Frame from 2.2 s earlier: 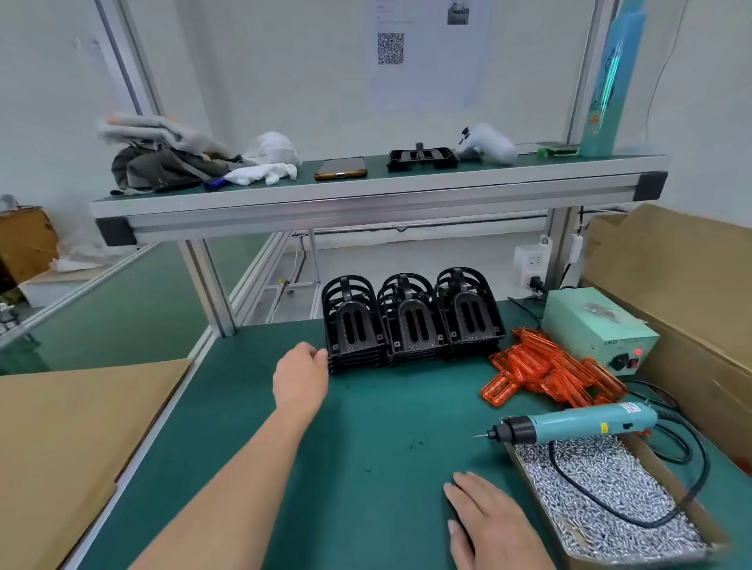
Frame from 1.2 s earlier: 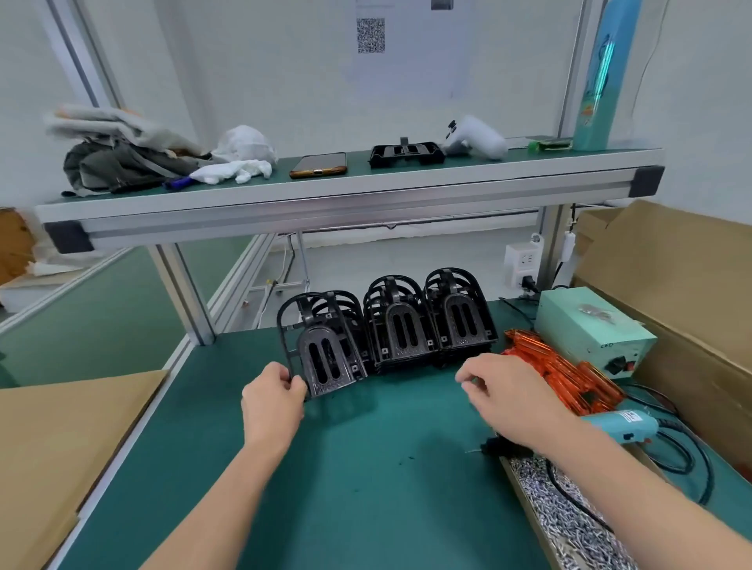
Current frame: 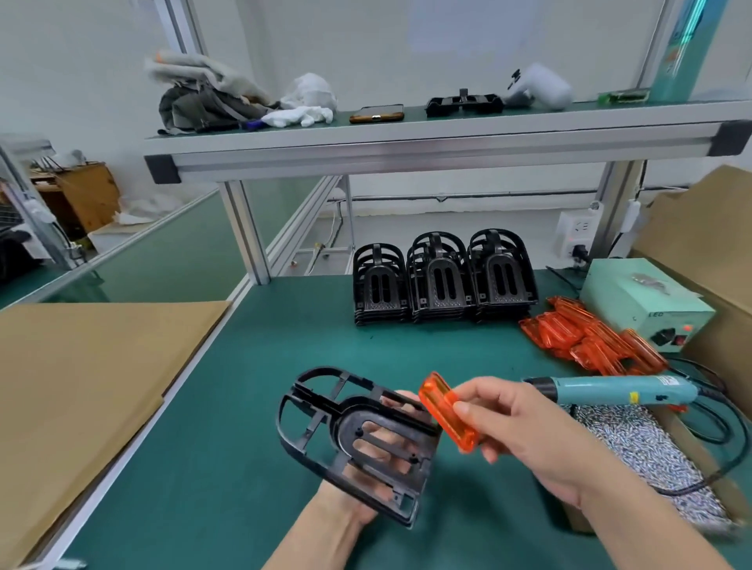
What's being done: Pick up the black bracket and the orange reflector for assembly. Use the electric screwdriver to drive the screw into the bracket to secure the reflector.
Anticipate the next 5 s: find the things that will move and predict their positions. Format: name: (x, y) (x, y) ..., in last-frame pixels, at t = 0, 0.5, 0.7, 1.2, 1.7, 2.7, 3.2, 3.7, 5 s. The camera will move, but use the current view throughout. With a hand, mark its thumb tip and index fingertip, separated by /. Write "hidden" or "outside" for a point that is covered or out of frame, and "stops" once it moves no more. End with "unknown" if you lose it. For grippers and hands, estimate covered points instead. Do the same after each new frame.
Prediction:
black plastic bracket: hidden (373, 454) (387, 448) (396, 458) (392, 440) (415, 492) (414, 495) (450, 482) (477, 482)
orange reflector: (448, 413) (444, 447) (456, 440) (454, 451) (452, 445) (404, 475) (395, 477) (458, 480) (458, 480)
right hand: (453, 408)/(442, 412) (448, 432)/(440, 431) (459, 427)/(450, 427) (454, 438)/(451, 441) (458, 438)/(456, 443) (412, 443)/(414, 451) (403, 438)/(401, 448) (484, 409)/(482, 412) (557, 439)/(555, 442)

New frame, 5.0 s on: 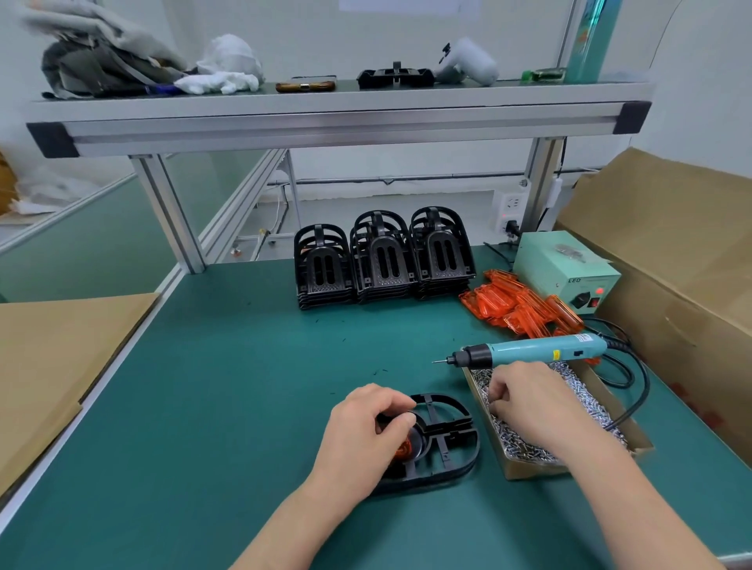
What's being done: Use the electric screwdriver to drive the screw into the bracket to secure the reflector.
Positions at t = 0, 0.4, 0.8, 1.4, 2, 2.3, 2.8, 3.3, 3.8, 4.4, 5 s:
teal electric screwdriver: (530, 351) (530, 351) (530, 351) (540, 350) (521, 318) (521, 318) (519, 318) (508, 320) (474, 317) (452, 321) (456, 318)
left hand: (410, 414)/(420, 411) (433, 400)/(449, 376) (433, 396)/(440, 396) (401, 384)/(408, 388) (405, 393)/(409, 392) (409, 396)/(412, 394) (407, 397)/(413, 396) (399, 400)/(398, 401) (413, 477)/(374, 377) (412, 480)/(376, 383) (413, 479)/(375, 385)
right hand: (494, 398)/(492, 400) (461, 368)/(471, 394) (448, 360)/(459, 398) (533, 321)/(539, 339) (503, 280)/(519, 285) (500, 280)/(515, 285) (500, 284)/(515, 287) (488, 286)/(503, 293) (436, 300)/(448, 303) (413, 316)/(424, 323) (414, 310)/(422, 313)

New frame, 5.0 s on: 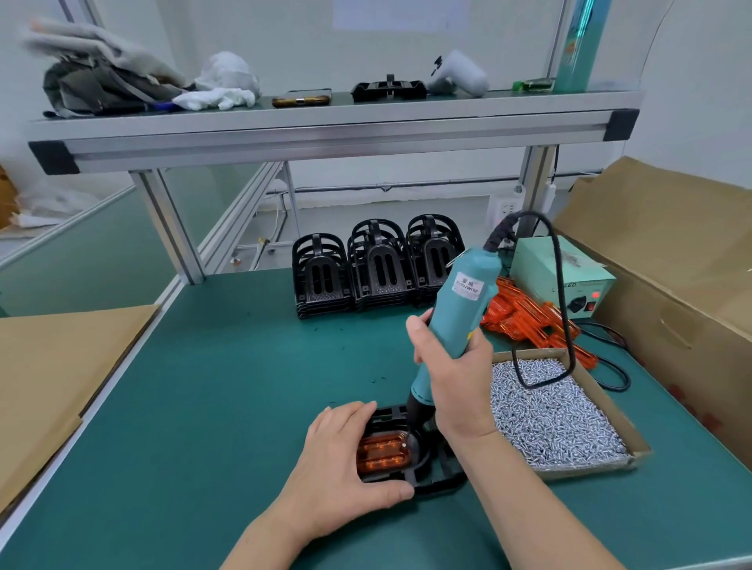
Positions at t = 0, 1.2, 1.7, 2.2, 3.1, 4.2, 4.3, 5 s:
black plastic bracket: (414, 454) (422, 453) (422, 453) (422, 453) (422, 453) (396, 467) (393, 466) (388, 471)
teal electric screwdriver: (452, 326) (569, 284) (555, 298) (531, 299) (519, 303) (410, 336) (404, 336) (385, 339)
left hand: (414, 487)/(375, 393) (513, 408)/(518, 413) (415, 387)/(410, 377) (420, 399)/(418, 391) (401, 394)/(402, 389) (384, 511)/(330, 379) stops
right hand: (411, 318)/(419, 321) (531, 261)/(541, 273) (529, 263)/(539, 276) (502, 265)/(508, 280) (497, 268)/(507, 281) (374, 322)/(385, 339) (368, 326)/(379, 342) (348, 334)/(367, 354)

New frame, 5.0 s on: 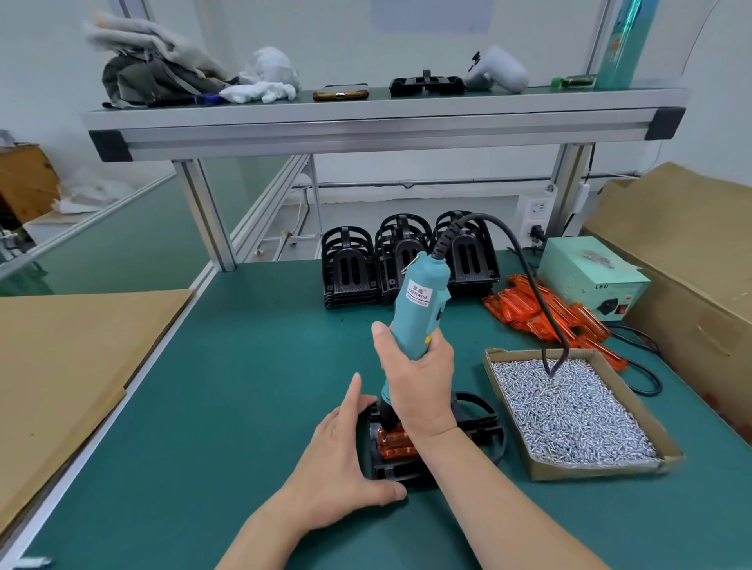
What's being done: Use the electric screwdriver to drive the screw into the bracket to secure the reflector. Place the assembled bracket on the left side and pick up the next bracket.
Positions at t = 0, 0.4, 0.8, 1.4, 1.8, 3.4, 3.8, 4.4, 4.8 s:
black plastic bracket: (417, 452) (428, 442) (416, 428) (371, 390) (349, 347) hidden hidden hidden (212, 278)
orange reflector: (397, 443) (397, 443) (397, 431) (352, 393) (334, 353) hidden hidden hidden (202, 273)
teal electric screwdriver: (414, 329) (493, 300) (579, 347) (573, 358) (571, 358) hidden hidden hidden (568, 355)
left hand: (406, 489)/(357, 366) (403, 490)/(354, 370) (396, 480)/(344, 366) (350, 427)/(341, 396) (309, 314)/(317, 343) unknown
right hand: (378, 321)/(394, 343) (462, 272)/(469, 277) (579, 325)/(591, 338) (567, 338)/(583, 358) (563, 337)/(578, 355) unknown

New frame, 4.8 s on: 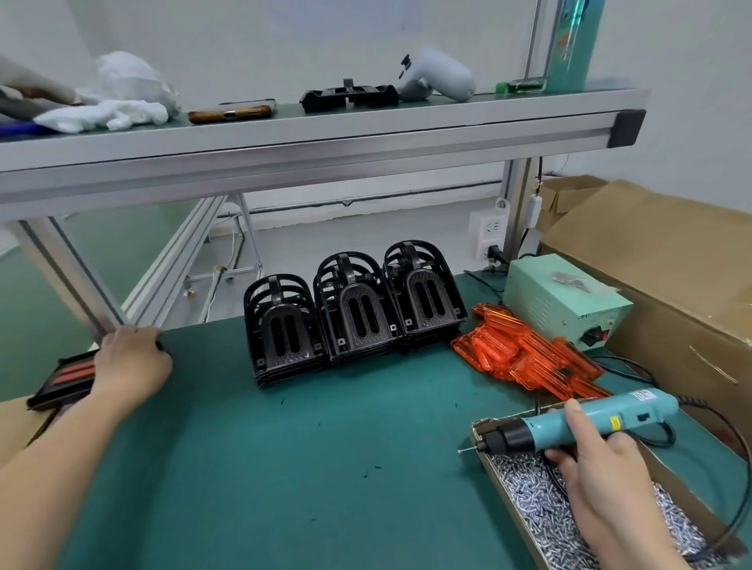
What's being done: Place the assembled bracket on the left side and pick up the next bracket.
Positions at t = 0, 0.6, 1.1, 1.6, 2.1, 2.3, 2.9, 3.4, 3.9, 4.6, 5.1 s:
teal electric screwdriver: (578, 423) (577, 423) (577, 420) (599, 440) stops
stack of black brackets: (284, 329) (282, 330) (278, 363) (315, 535) outside outside stops
black plastic bracket: (284, 324) (283, 324) (278, 353) (312, 469) (311, 470) (320, 470) (390, 523) outside outside outside outside
left hand: (156, 356)/(157, 345) (282, 338)/(274, 334) (269, 369)/(267, 355) (306, 491)/(299, 444) (275, 482)/(260, 485) (274, 482)/(270, 466) outside/(355, 515) outside outside outside outside
right hand: (570, 390)/(565, 403) (567, 395)/(568, 409) (578, 435)/(614, 414) (536, 442)/(554, 397) (352, 459)/(366, 465) (360, 461)/(371, 474) (393, 480)/(386, 504) (446, 450)/(393, 488) (399, 536)/(379, 542) (391, 539)/(390, 556) (508, 458)/(497, 456)

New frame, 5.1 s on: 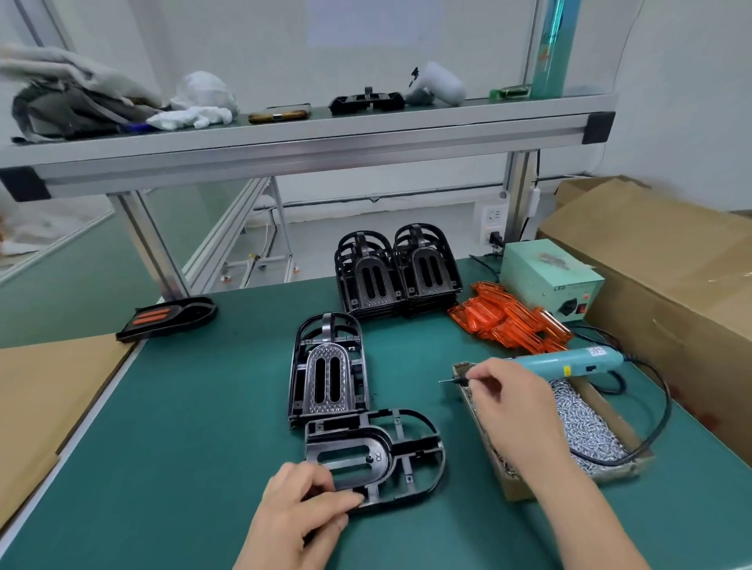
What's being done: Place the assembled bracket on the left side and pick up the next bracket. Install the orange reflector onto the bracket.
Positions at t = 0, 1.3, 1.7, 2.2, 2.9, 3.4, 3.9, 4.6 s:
black plastic bracket: (374, 458) (373, 466) (373, 476) stops
orange reflector: hidden (429, 315) (378, 355) (366, 372) (350, 396) (350, 403) (349, 419) (354, 464)
left hand: (346, 513)/(365, 500) (344, 466)/(348, 457) (342, 391)/(345, 366) (354, 382)/(345, 344) (360, 418)/(338, 372) (364, 426)/(335, 384) (350, 441)/(348, 403) (359, 472)/(358, 464)
right hand: (476, 381)/(467, 379) (444, 312)/(439, 310) (393, 347)/(387, 346) (376, 357)/(371, 357) (395, 361)/(384, 360) (382, 387)/(374, 388) (375, 396)/(367, 392) (370, 445)/(370, 442)

